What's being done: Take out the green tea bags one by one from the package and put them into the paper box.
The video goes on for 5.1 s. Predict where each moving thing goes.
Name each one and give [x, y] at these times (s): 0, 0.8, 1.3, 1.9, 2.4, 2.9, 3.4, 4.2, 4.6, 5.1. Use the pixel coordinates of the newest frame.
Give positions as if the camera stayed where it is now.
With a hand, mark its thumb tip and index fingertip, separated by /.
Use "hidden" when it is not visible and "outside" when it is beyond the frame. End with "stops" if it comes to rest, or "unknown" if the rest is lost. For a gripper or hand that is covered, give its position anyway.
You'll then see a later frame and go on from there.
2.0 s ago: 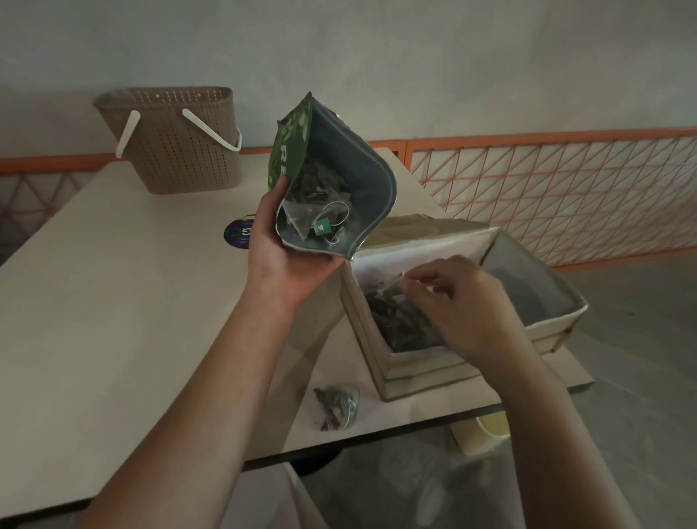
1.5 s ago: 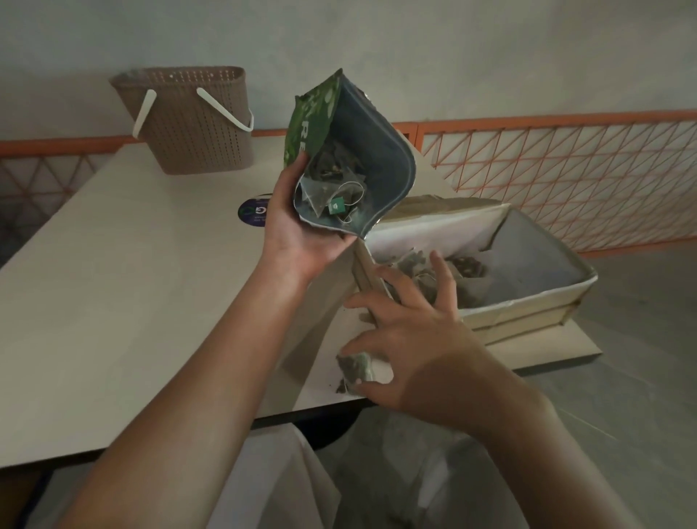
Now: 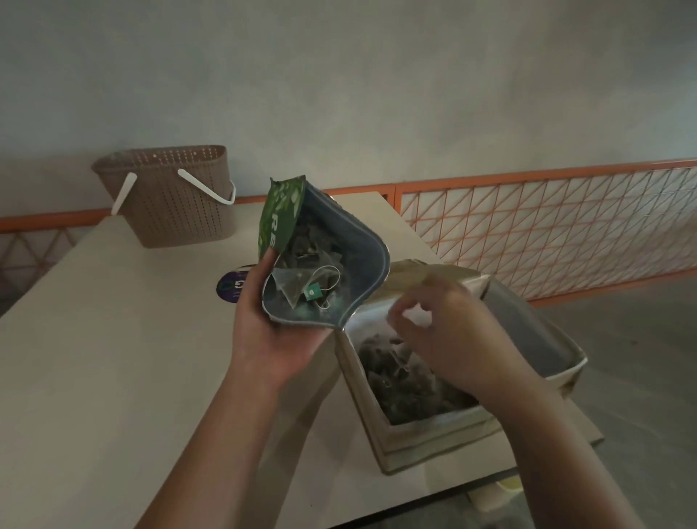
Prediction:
green tea pouch: [321, 253] [309, 235] [321, 241] [323, 244] [313, 239] [313, 237] [316, 244] [314, 241] [311, 243] [320, 244]
pyramid tea bag: [293, 284] [299, 268] [442, 219] hidden hidden hidden hidden hidden hidden hidden
pyramid tea bag: hidden hidden hidden hidden [331, 267] [354, 229] [408, 316] hidden hidden hidden
pyramid tea bag: hidden hidden hidden hidden hidden hidden hidden hidden [314, 276] [366, 299]
left hand: [280, 252]/[320, 242] [273, 242]/[308, 235] [278, 245]/[313, 233] [284, 245]/[319, 236] [281, 247]/[316, 238] [278, 244]/[315, 235] [279, 248]/[320, 238] [277, 251]/[310, 242] stops
right hand: [394, 314]/[388, 311] [320, 258]/[307, 254] [440, 217]/[447, 215] [410, 279]/[407, 273] [337, 260]/[350, 247] [370, 228]/[377, 234] [410, 303]/[418, 289] [321, 283]/[317, 277] [357, 222]/[348, 228] [460, 203]/[442, 217]

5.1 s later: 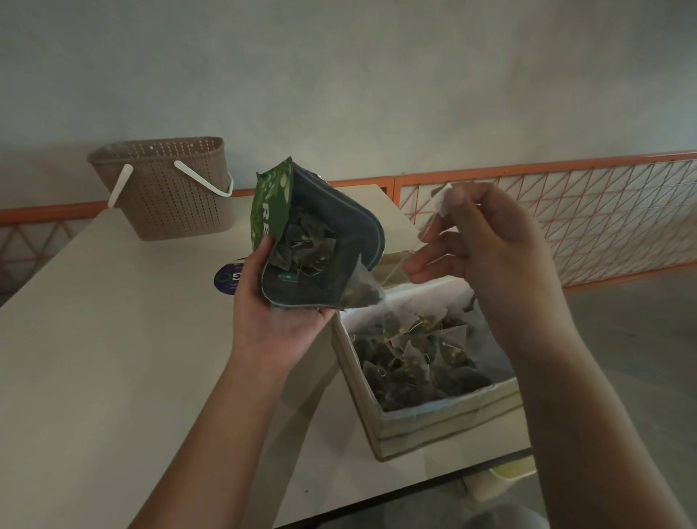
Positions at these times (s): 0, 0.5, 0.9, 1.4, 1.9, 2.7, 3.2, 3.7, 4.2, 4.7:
green tea pouch: [316, 235] [315, 235] [315, 234] [310, 236] [288, 229] [296, 210] [304, 232] [305, 230] [318, 229] [318, 230]
pyramid tea bag: [360, 288] [415, 328] [412, 346] hidden hidden hidden hidden hidden hidden hidden
pyramid tea bag: hidden hidden hidden hidden hidden hidden [299, 256] [307, 248] [426, 199] [416, 291]
left hand: [273, 240]/[309, 231] [274, 238]/[312, 228] [275, 237]/[318, 232] [269, 235]/[310, 228] [248, 218]/[302, 216] [281, 210]/[323, 206] [278, 227]/[321, 227] [277, 224]/[320, 222] [280, 224]/[317, 217] [281, 226]/[321, 222]
right hand: [454, 191]/[436, 205] [439, 236]/[417, 261] [405, 370]/[391, 333] [390, 253]/[398, 252] [306, 178]/[294, 172] [334, 182]/[314, 144] [310, 230]/[329, 217] [325, 243]/[331, 237] [452, 179]/[462, 173] [410, 269]/[413, 266]

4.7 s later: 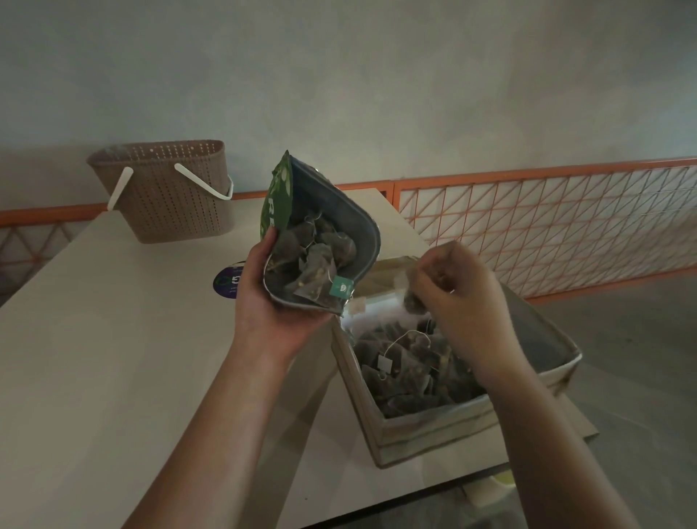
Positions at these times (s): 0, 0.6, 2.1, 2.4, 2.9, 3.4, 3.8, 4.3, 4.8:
pyramid tea bag: [313, 279] [312, 281] [433, 325] [420, 335] hidden hidden hidden hidden hidden
pyramid tea bag: [339, 247] [339, 247] [339, 247] [339, 247] [345, 249] [402, 239] [452, 257] [456, 265] hidden
right hand: [411, 275]/[414, 272] [325, 293]/[352, 305] [409, 339]/[431, 311] [406, 334]/[414, 341] [344, 252]/[349, 239] [417, 227]/[418, 228] [451, 236]/[450, 237] [454, 248]/[456, 232] [319, 296]/[328, 271]

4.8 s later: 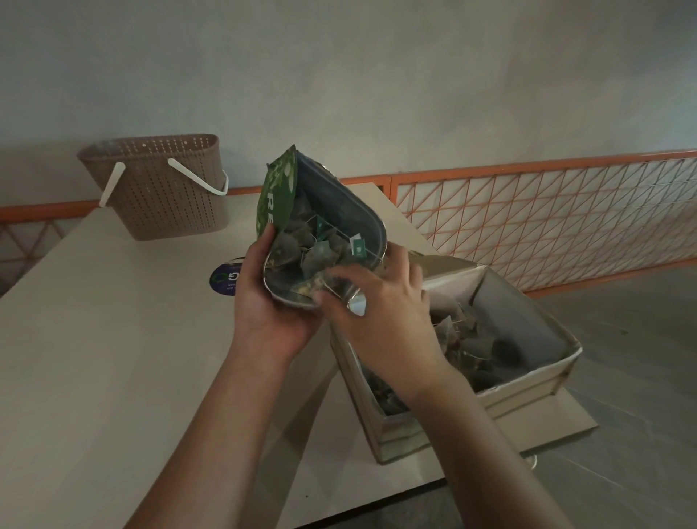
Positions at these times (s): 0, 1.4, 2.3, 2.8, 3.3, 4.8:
pyramid tea bag: hidden hidden [371, 320] [372, 303] [373, 286] hidden
right hand: [318, 293]/[326, 267] [297, 272]/[312, 267] [398, 288]/[399, 266] [350, 243]/[363, 217] [380, 183]/[379, 179] [390, 282]/[364, 271]

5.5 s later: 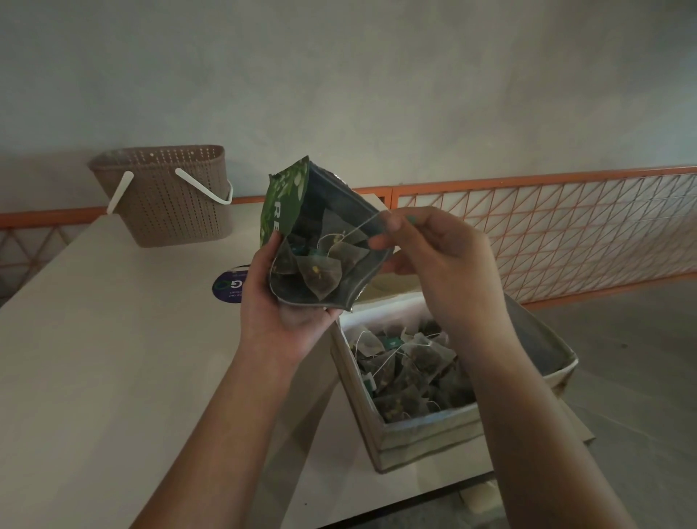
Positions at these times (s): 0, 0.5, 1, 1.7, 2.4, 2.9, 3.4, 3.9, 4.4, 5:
pyramid tea bag: [319, 275] [318, 274] [362, 237] hidden hidden hidden hidden hidden hidden hidden
pyramid tea bag: hidden hidden hidden [341, 249] [387, 233] [473, 226] hidden hidden hidden hidden
pyramid tea bag: hidden hidden hidden hidden hidden [338, 253] [338, 253] [393, 267] [458, 363] hidden
right hand: [394, 217]/[381, 220] [320, 261]/[335, 257] [360, 251]/[372, 253] [379, 276]/[387, 296] [379, 240]/[385, 230] [477, 216]/[485, 230] [391, 269]/[386, 266] [457, 201]/[441, 202] [439, 277]/[422, 294] [355, 275]/[374, 271]

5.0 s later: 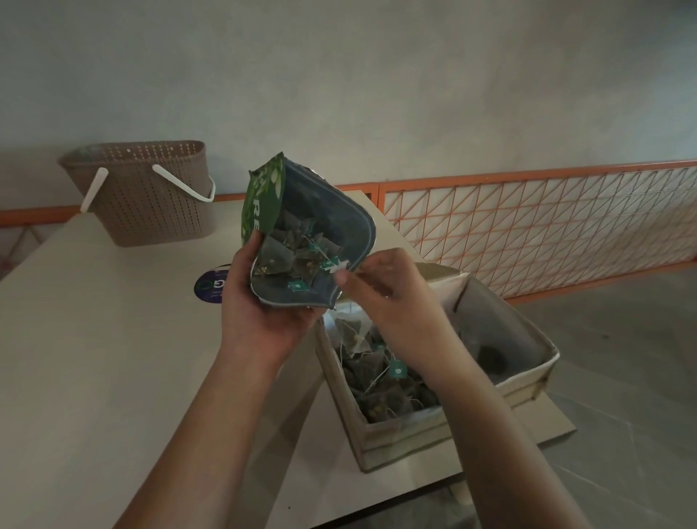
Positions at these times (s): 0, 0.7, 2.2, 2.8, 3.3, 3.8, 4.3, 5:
pyramid tea bag: hidden [302, 283] [401, 338] hidden hidden hidden hidden hidden
pyramid tea bag: hidden [301, 228] [437, 254] [414, 332] hidden hidden hidden hidden
pyramid tea bag: hidden hidden [306, 266] [306, 266] [292, 250] [305, 259] [423, 226] hidden
right hand: [336, 273]/[356, 268] [417, 201]/[414, 209] [441, 249]/[444, 249] [399, 323]/[398, 313] [279, 253]/[286, 245] [302, 278]/[305, 271] [404, 212]/[400, 196] [289, 245]/[281, 238]

